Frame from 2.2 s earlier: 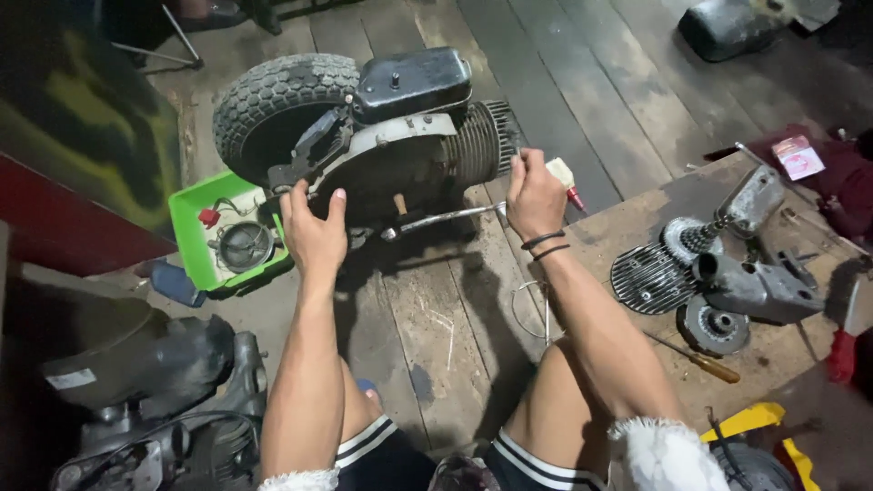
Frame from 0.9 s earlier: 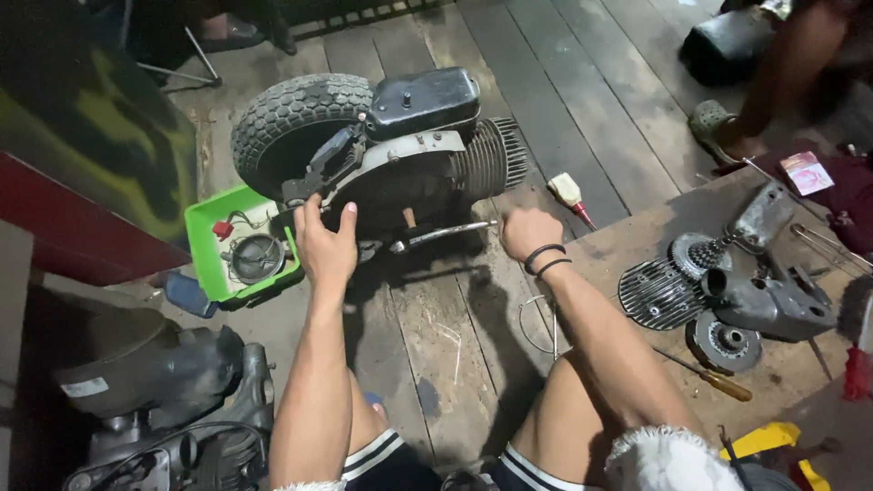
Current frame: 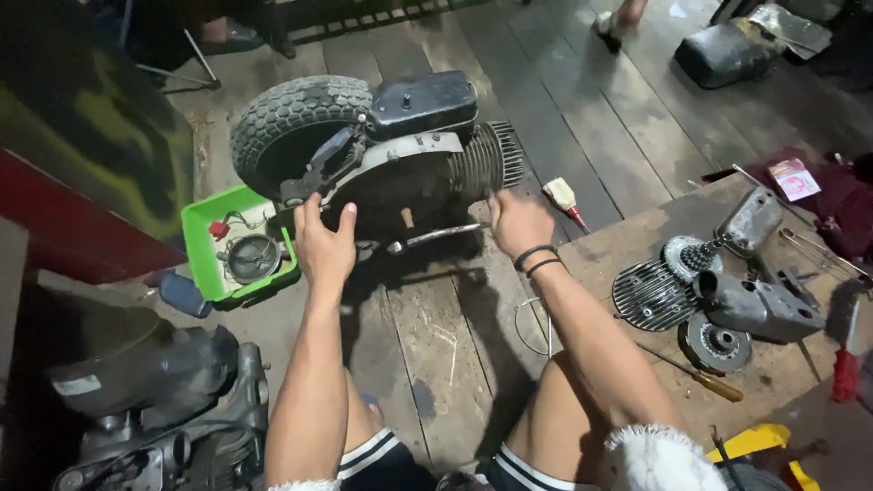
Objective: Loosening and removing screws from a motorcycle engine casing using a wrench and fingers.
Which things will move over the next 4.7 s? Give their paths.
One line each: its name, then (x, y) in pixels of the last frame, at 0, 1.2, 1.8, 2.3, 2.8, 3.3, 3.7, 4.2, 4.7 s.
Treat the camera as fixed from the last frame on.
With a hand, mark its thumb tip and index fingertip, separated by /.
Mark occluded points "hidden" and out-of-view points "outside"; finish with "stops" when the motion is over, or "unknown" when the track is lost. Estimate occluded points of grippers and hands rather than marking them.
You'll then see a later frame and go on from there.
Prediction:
small metal wrench: (491, 195) (497, 170) (510, 166) (504, 170) (491, 212) (509, 191) (497, 168) (489, 169) (486, 181)
right hand: (497, 203)/(503, 206) (499, 182)/(505, 188) (513, 173)/(516, 176) (502, 181)/(508, 189) (498, 215)/(502, 219) (511, 199)/(510, 191) (499, 180)/(506, 176) (489, 183)/(497, 185) (488, 196)/(493, 198)

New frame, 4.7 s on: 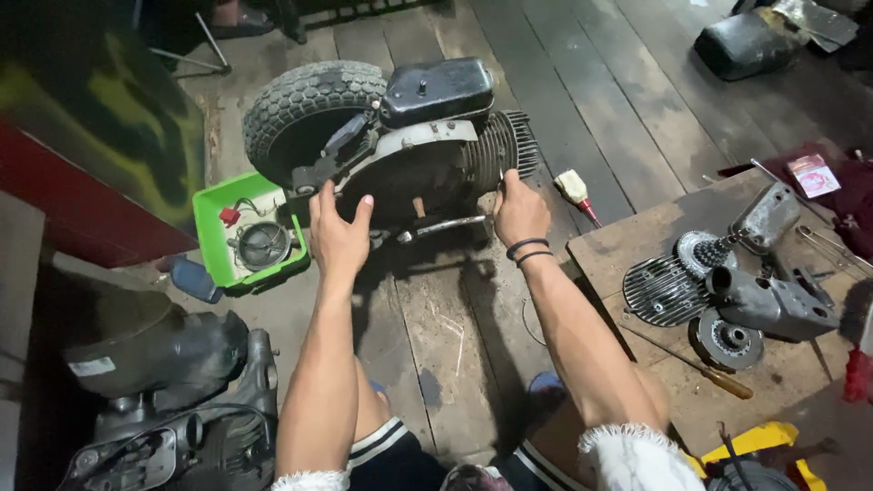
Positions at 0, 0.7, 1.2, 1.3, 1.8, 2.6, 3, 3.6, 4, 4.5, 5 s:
small metal wrench: (501, 177) (495, 202) (518, 163) (509, 149) (504, 138) (499, 210) (504, 203) (496, 203) (499, 196) (500, 206) (507, 198)
right hand: (502, 193)/(507, 195) (499, 216)/(507, 215) (521, 174)/(526, 175) (513, 161)/(521, 162) (500, 159)/(512, 159) (511, 217)/(517, 216) (511, 208)/(518, 203) (506, 205)/(510, 207) (501, 202)/(506, 207) (505, 206)/(511, 211) (514, 207)/(519, 212)

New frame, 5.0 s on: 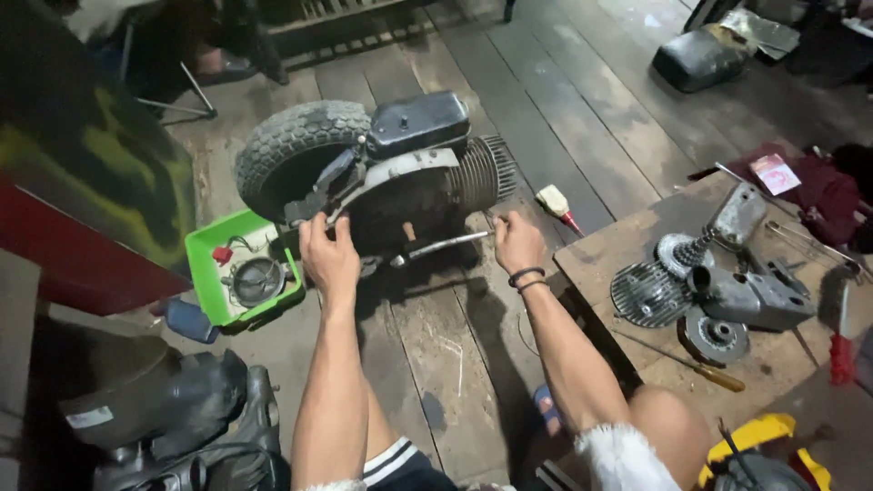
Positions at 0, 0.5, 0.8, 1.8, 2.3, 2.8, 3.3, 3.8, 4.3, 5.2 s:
small metal wrench: (492, 217) (513, 197) (501, 164) (489, 173) (493, 238) (516, 193) (497, 170) (498, 140) (487, 167) (485, 233)
left hand: (351, 222)/(332, 218) (350, 221)/(331, 217) (351, 222)/(332, 217) (349, 223)/(330, 218) (347, 224)/(330, 219) (348, 224)/(333, 219) (347, 224)/(330, 219) (346, 226)/(329, 221) (343, 228)/(329, 218) (337, 238)/(330, 217)
right hand: (500, 225)/(505, 230) (510, 203)/(517, 206) (506, 174)/(509, 170) (492, 177)/(498, 177) (491, 248)/(498, 249) (523, 197)/(530, 201) (502, 168)/(509, 176) (501, 138)/(514, 154) (495, 169)/(506, 178) (488, 239)/(496, 242)

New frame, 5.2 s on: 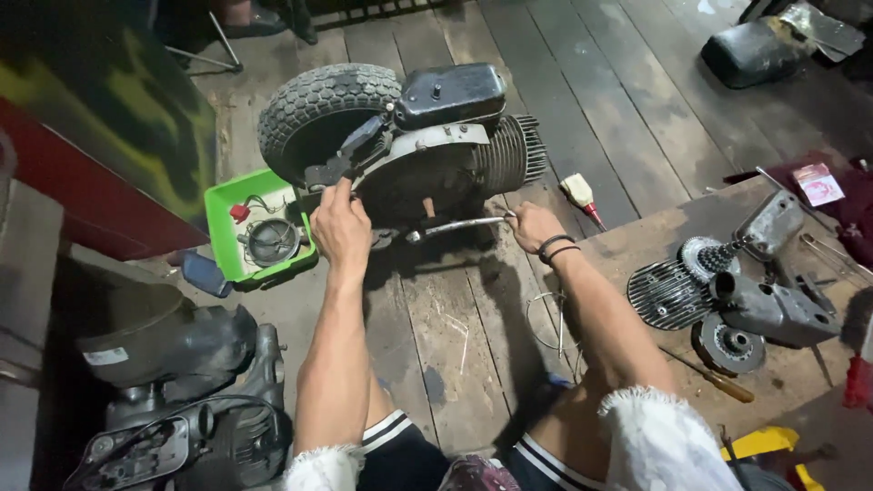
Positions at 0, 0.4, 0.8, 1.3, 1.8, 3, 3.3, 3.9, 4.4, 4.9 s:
small metal wrench: (507, 210) (505, 215) (510, 228) (531, 236) (565, 191) (563, 160) (556, 156) (547, 161) (540, 177) (516, 195)
left hand: (357, 203)/(351, 181) (355, 204)/(351, 181) (350, 201)/(350, 183) (357, 206)/(342, 182) (380, 205)/(351, 176) (381, 196)/(347, 171) stops
right hand: (510, 217)/(518, 220) (511, 223)/(521, 227) (512, 236)/(521, 242) (538, 248)/(548, 247) (581, 202)/(570, 194) (540, 157)/(546, 153) (534, 151)/(540, 146) (531, 166)/(536, 162) (527, 183)/(540, 184) (506, 188)/(520, 191)

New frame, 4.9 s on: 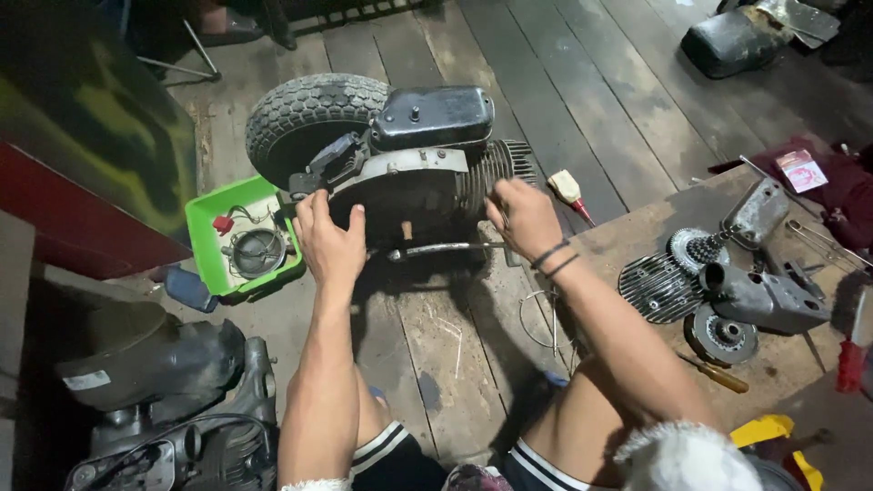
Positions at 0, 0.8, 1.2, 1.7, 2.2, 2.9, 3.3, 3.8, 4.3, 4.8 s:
small metal wrench: (498, 205) (471, 205) (473, 203) (473, 200) (467, 191) (478, 199) (450, 207) (466, 212) (484, 211) (480, 211)
right hand: (488, 198)/(501, 201) (474, 213)/(482, 212) (477, 206)/(483, 206) (476, 202)/(483, 200) (466, 205)/(474, 203) (471, 208)/(477, 204) (460, 216)/(462, 216) (468, 216)/(480, 222) (482, 226)/(488, 212) (487, 225)/(490, 202)

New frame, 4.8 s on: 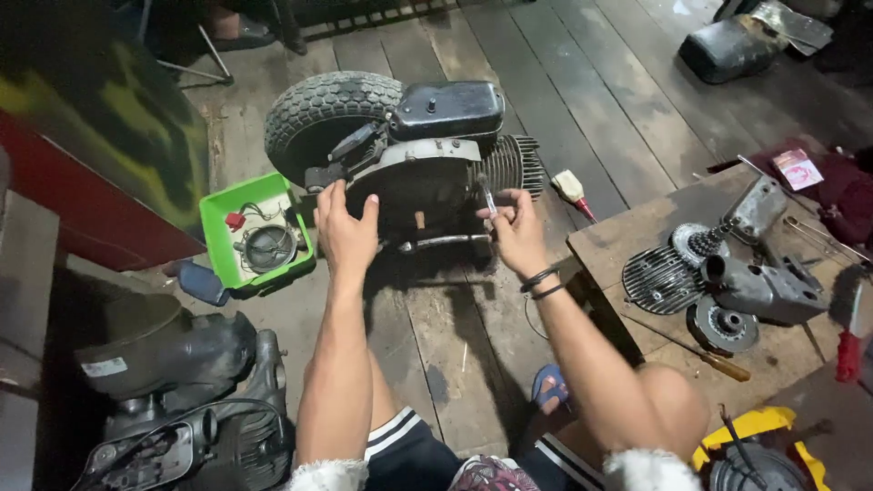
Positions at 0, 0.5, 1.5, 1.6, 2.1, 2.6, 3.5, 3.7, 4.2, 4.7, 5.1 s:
small metal wrench: (490, 202) (470, 198) (475, 184) (474, 207) (468, 191) (470, 195) (475, 184) (477, 187) (469, 194) (479, 182) (482, 186)
right hand: (496, 216)/(499, 193) (471, 203)/(471, 204) (475, 198)/(478, 206) (477, 198)/(481, 206) (472, 202)/(471, 208) (477, 201)/(474, 205) (480, 200)/(482, 205) (480, 200)/(478, 208) (474, 201)/(470, 208) (480, 192)/(490, 200) (488, 188)/(499, 190)

